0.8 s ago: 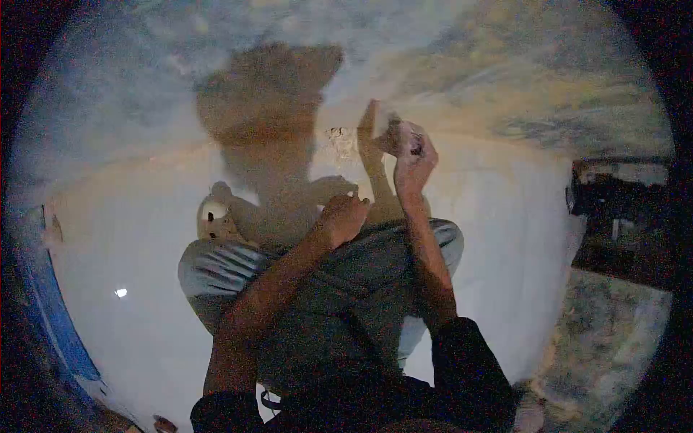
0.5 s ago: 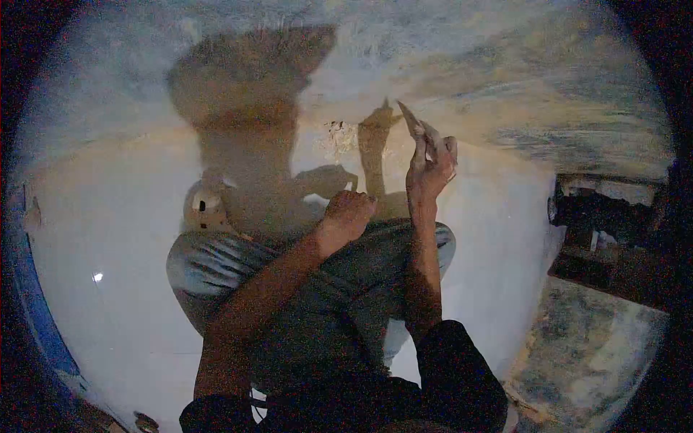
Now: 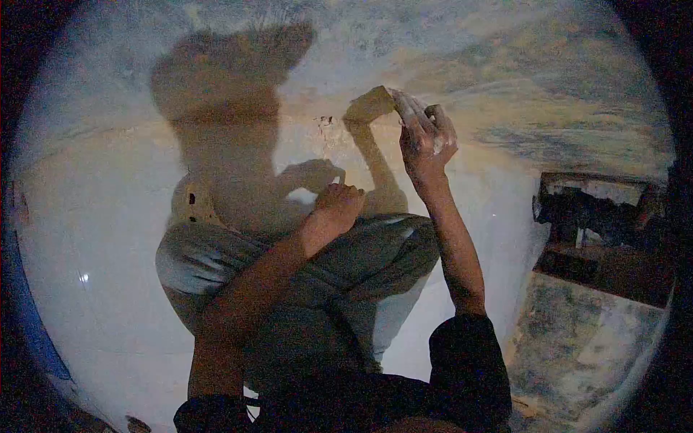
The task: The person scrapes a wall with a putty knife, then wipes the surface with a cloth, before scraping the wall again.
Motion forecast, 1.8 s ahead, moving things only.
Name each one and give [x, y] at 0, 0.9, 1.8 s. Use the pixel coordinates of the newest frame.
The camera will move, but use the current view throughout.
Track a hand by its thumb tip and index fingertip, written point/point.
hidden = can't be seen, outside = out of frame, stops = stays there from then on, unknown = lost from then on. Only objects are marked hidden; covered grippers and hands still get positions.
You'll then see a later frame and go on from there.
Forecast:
flat putty knife: [400, 104] [384, 118] [295, 138]
left hand: [355, 204]/[353, 202] [347, 187]/[344, 179] [311, 167]/[285, 157]
right hand: [414, 122]/[403, 103] [380, 130]/[384, 117] [322, 159]/[312, 144]

